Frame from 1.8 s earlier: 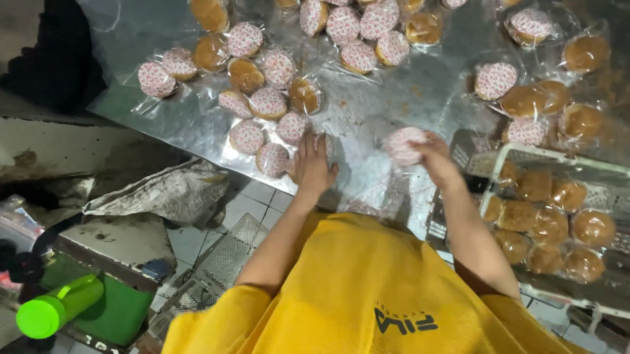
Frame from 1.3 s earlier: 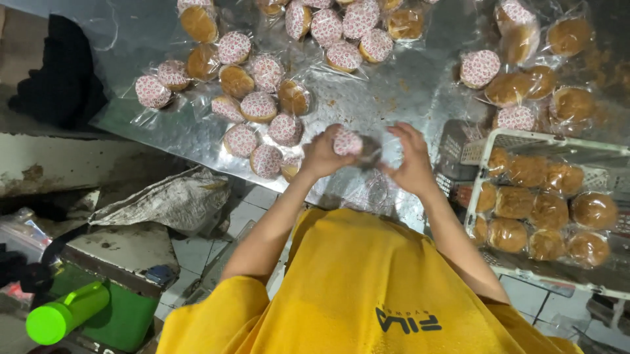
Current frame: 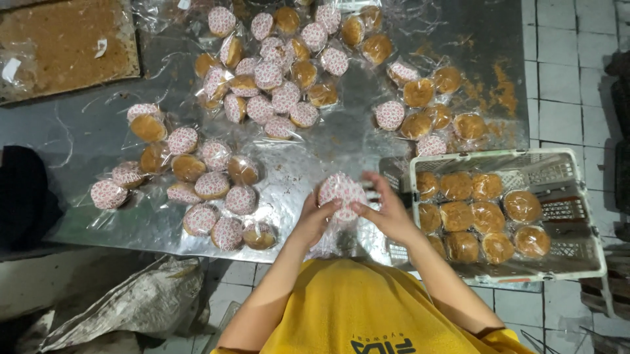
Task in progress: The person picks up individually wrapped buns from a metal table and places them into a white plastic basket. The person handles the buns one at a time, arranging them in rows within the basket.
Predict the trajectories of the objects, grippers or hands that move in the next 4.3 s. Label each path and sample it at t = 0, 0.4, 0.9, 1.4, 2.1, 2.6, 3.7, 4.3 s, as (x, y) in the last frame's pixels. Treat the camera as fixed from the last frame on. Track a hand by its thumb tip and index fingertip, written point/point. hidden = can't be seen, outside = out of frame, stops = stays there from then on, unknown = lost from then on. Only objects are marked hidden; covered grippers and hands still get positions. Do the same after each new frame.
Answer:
wrapped bun in pink patterned liner: (342, 196) (351, 221) (368, 233) (368, 232) (328, 217) (353, 192) (372, 159) (382, 144)
wrapped bun in pink patterned liner: (259, 236) (259, 236) (259, 236) (259, 236) (259, 236) (259, 236) (259, 236) (258, 250)
left hand: (343, 200)/(329, 177) (355, 224)/(347, 186) (365, 233)/(355, 182) (369, 232)/(362, 186) (328, 205)/(329, 177) (350, 189)/(322, 161) (341, 185)/(343, 178) (234, 253)/(212, 251)
right hand: (352, 205)/(364, 173) (362, 186)/(369, 176) (361, 182)/(367, 185) (369, 191)/(370, 185) (395, 169)/(386, 164) (357, 193)/(361, 171) (378, 178)/(376, 180) (238, 259)/(219, 231)

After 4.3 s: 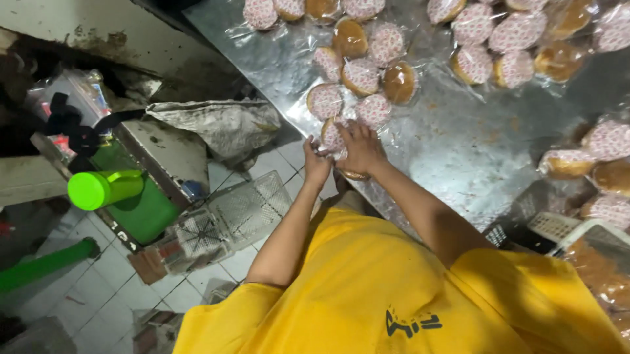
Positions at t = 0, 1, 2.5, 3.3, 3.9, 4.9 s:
wrapped bun in pink patterned liner: (352, 167) (423, 179) (488, 288) (437, 208) (470, 238) (627, 190)
left hand: (334, 155)/(314, 137) (423, 202)/(424, 152) (494, 283)/(503, 220) (443, 203)/(444, 163) (483, 182)/(480, 186) (526, 207)/(546, 193)
right hand: (336, 165)/(338, 127) (453, 185)/(449, 171) (509, 231)/(519, 226) (491, 236)/(488, 224) (508, 224)/(513, 212) (555, 179)/(544, 168)

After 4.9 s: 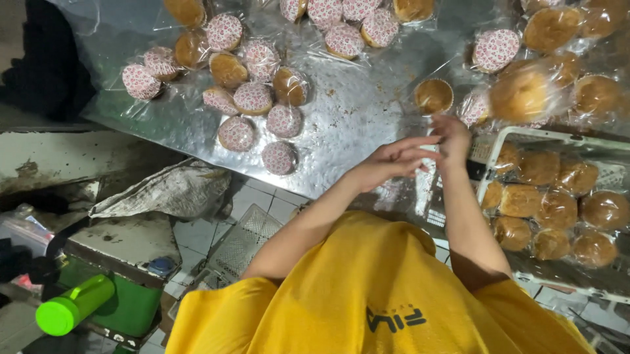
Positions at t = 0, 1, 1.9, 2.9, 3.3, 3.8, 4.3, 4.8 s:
wrapped bun in pink patterned liner: (519, 95) (543, 17) stops
wrapped bun in pink patterned liner: (433, 95) (383, 175) (359, 161) (373, 156) (471, 110) hidden hidden hidden
wrapped bun in pink patterned liner: (283, 121) (283, 121) (283, 121) (283, 121) (283, 121) (272, 118) (371, 164) (423, 174)
left hand: (421, 160)/(435, 138) (388, 191)/(395, 148) (378, 172)/(363, 137) (359, 155)/(353, 153) (392, 141)/(401, 131) (288, 193)/(287, 178) (372, 185)/(369, 144) (393, 157)/(409, 148)
right hand: (451, 116)/(440, 110) (419, 158)/(417, 154) (438, 178)/(428, 167) (396, 165)/(401, 162) (436, 138)/(429, 150) (273, 136)/(266, 105) (365, 200)/(382, 145) (455, 171)/(448, 157)

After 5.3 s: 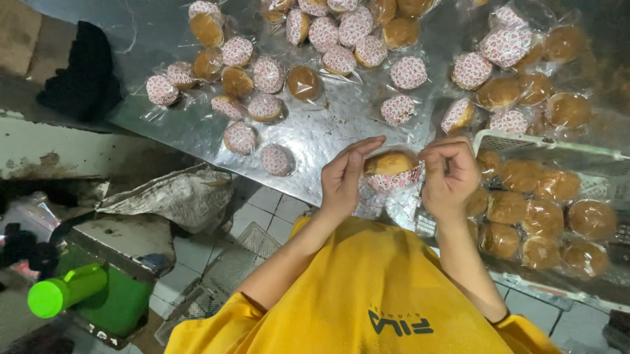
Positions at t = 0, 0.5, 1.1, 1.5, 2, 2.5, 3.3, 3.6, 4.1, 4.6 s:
wrapped bun in pink patterned liner: (392, 169) (380, 179) (385, 188) (348, 173) (380, 162) (370, 163) (511, 93) (572, 60) stops
wrapped bun in pink patterned liner: (398, 109) (398, 109) (398, 109) (398, 109) (398, 109) (398, 109) (398, 109) (381, 109) (374, 139) (366, 161)
left hand: (356, 149)/(380, 142) (390, 204)/(384, 136) (382, 198)/(379, 128) (344, 169)/(346, 125) (379, 148)/(357, 113) (346, 139)/(346, 142) (400, 114)/(406, 108) (344, 141)/(354, 146) (366, 154)/(364, 118) (361, 163)/(369, 126)
right hand: (430, 145)/(425, 154) (437, 119)/(429, 131) (389, 129)/(391, 127) (478, 145)/(468, 117) (378, 165)/(384, 142) (391, 147)/(399, 154) (428, 121)/(425, 114) (376, 129)/(378, 98) (397, 144)/(411, 121) (385, 164)/(407, 130)

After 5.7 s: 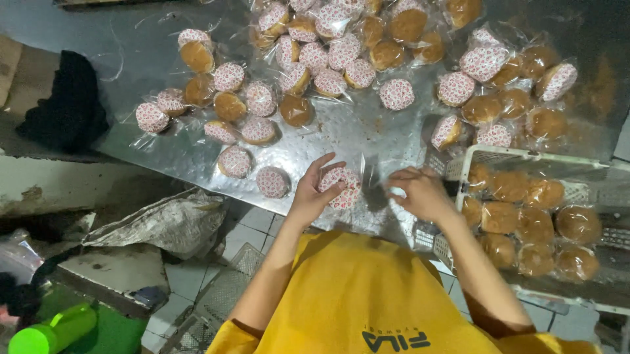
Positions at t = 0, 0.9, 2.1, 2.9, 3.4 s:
wrapped bun in pink patterned liner: (340, 187) (368, 158) (489, 86) stops
wrapped bun in pink patterned liner: hidden hidden (351, 155) (362, 184) (372, 201)
left hand: (344, 186)/(333, 153) (346, 154)/(345, 153) (318, 166)/(324, 166) (368, 191)/(363, 155) (357, 206)/(382, 178)
right hand: (407, 200)/(401, 191) (387, 155)/(397, 155) (357, 162)/(349, 147) (377, 192)/(379, 180) (393, 171)/(378, 141)

